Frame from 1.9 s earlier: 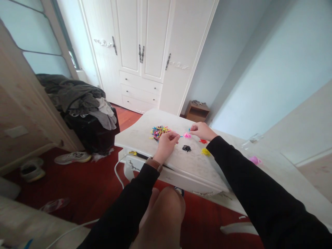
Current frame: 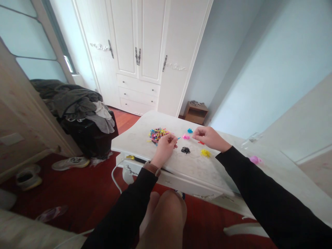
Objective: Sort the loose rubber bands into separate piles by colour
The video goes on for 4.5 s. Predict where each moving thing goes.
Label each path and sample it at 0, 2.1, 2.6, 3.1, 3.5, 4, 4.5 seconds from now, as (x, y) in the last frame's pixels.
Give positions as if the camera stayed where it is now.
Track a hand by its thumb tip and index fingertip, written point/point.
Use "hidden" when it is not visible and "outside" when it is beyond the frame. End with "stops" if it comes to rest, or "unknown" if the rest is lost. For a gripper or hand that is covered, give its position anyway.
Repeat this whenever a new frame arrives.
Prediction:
yellow rubber band: hidden (172, 143) (203, 130) (206, 143) (206, 149) hidden hidden
right hand: (191, 136)/(197, 139) (174, 146)/(175, 147) (201, 130)/(203, 129) (206, 141)/(207, 140) (207, 149)/(207, 150) (208, 139)/(209, 142) (207, 140)/(208, 143)

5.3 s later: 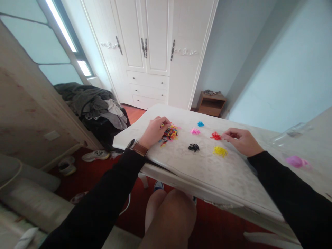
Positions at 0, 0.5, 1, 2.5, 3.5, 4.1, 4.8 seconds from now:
left hand: (168, 125)/(170, 127) (168, 123)/(170, 124) (170, 124)/(169, 125) (169, 124)/(167, 119) (169, 125)/(171, 126) (169, 125)/(170, 126) (165, 120)/(166, 120)
right hand: (222, 135)/(223, 139) (221, 135)/(223, 139) (222, 136)/(223, 140) (224, 135)/(225, 139) (226, 134)/(228, 137) (228, 133)/(229, 137) (167, 150)/(165, 144)

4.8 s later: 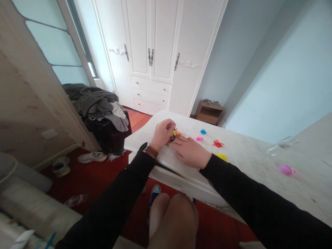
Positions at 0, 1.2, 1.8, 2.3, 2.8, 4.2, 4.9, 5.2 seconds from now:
black rubber band: hidden (181, 133) (189, 138) (200, 150) hidden hidden hidden hidden
blue rubber band: hidden hidden hidden hidden (183, 133) (222, 132) stops
pink rubber band: hidden hidden hidden hidden (181, 134) (198, 132) (200, 135) hidden
left hand: (174, 127)/(175, 127) (179, 133)/(180, 129) (179, 133)/(180, 131) (181, 135)/(182, 133) (183, 134)/(183, 135) (196, 130)/(197, 133) (198, 134)/(199, 136) (203, 130)/(206, 130)
right hand: (176, 154)/(173, 149) (183, 135)/(184, 140) (195, 140)/(196, 145) (204, 149)/(207, 155) (182, 135)/(183, 139) (224, 134)/(223, 136) (224, 135)/(225, 137) (223, 134)/(222, 136)

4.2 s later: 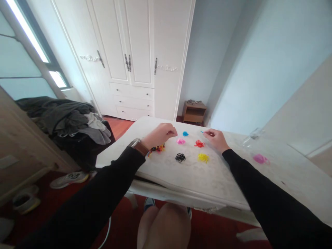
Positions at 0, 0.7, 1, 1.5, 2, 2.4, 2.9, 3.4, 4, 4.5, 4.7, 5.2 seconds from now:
blue rubber band: (202, 132) (203, 133) (202, 134) (194, 137) (196, 136) (194, 137) (193, 130) (185, 130) (184, 132) hidden hidden hidden
left hand: (175, 134)/(176, 137) (179, 137)/(180, 139) (182, 133)/(186, 133) (192, 136)/(193, 137) (190, 134)/(191, 134) (191, 136)/(191, 138) (184, 128)/(184, 129) (182, 130)/(182, 132) (183, 130)/(183, 133) (173, 111)/(175, 113) (168, 122)/(168, 124) (153, 140)/(153, 140)
right hand: (204, 134)/(204, 135) (204, 135)/(205, 137) (202, 134)/(202, 136) (194, 137)/(195, 140) (197, 136)/(197, 140) (196, 137)/(196, 141) (201, 133)/(201, 137) (202, 135)/(202, 139) (202, 137)/(201, 140) stops

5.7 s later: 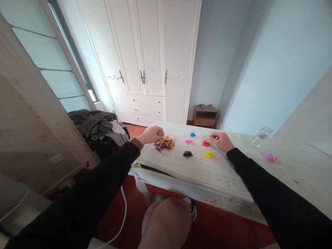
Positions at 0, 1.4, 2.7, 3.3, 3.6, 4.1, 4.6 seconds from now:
pink rubber band: (163, 136) (199, 137) (200, 137) (196, 135) (200, 137) (195, 134) (191, 135)
left hand: (162, 139)/(162, 138) (198, 138)/(197, 139) (198, 138)/(199, 138) (194, 134)/(194, 135) (198, 137)/(199, 136) (195, 133)/(194, 135) (188, 134)/(191, 136)
right hand: (209, 138)/(209, 140) (200, 139)/(200, 140) (203, 137)/(203, 139) (207, 135)/(207, 137) (205, 137)/(204, 139) (209, 134)/(210, 136) (209, 134)/(209, 136)

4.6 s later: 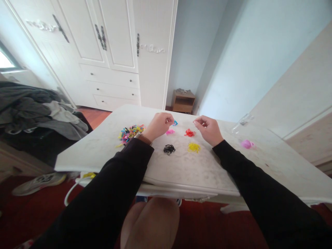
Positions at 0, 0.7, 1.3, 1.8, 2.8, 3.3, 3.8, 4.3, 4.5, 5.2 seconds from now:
yellow rubber band: hidden hidden hidden (183, 129) (186, 129) (186, 129) (184, 129) (195, 142) hidden hidden
left hand: (170, 123)/(173, 126) (165, 124)/(171, 128) (166, 123)/(171, 127) (181, 126)/(179, 126) (172, 126)/(175, 127) (177, 126)/(178, 126) (181, 130)/(181, 130) (177, 128)/(179, 128) (176, 127)/(177, 128) (128, 133)/(124, 134)
right hand: (195, 122)/(195, 125) (193, 125)/(193, 127) (192, 127)/(192, 129) (184, 131)/(185, 131) (189, 129)/(187, 132) (188, 129)/(187, 132) (187, 131)/(188, 134) (197, 143)/(195, 143) (195, 142)/(193, 142) (190, 134)/(189, 134)

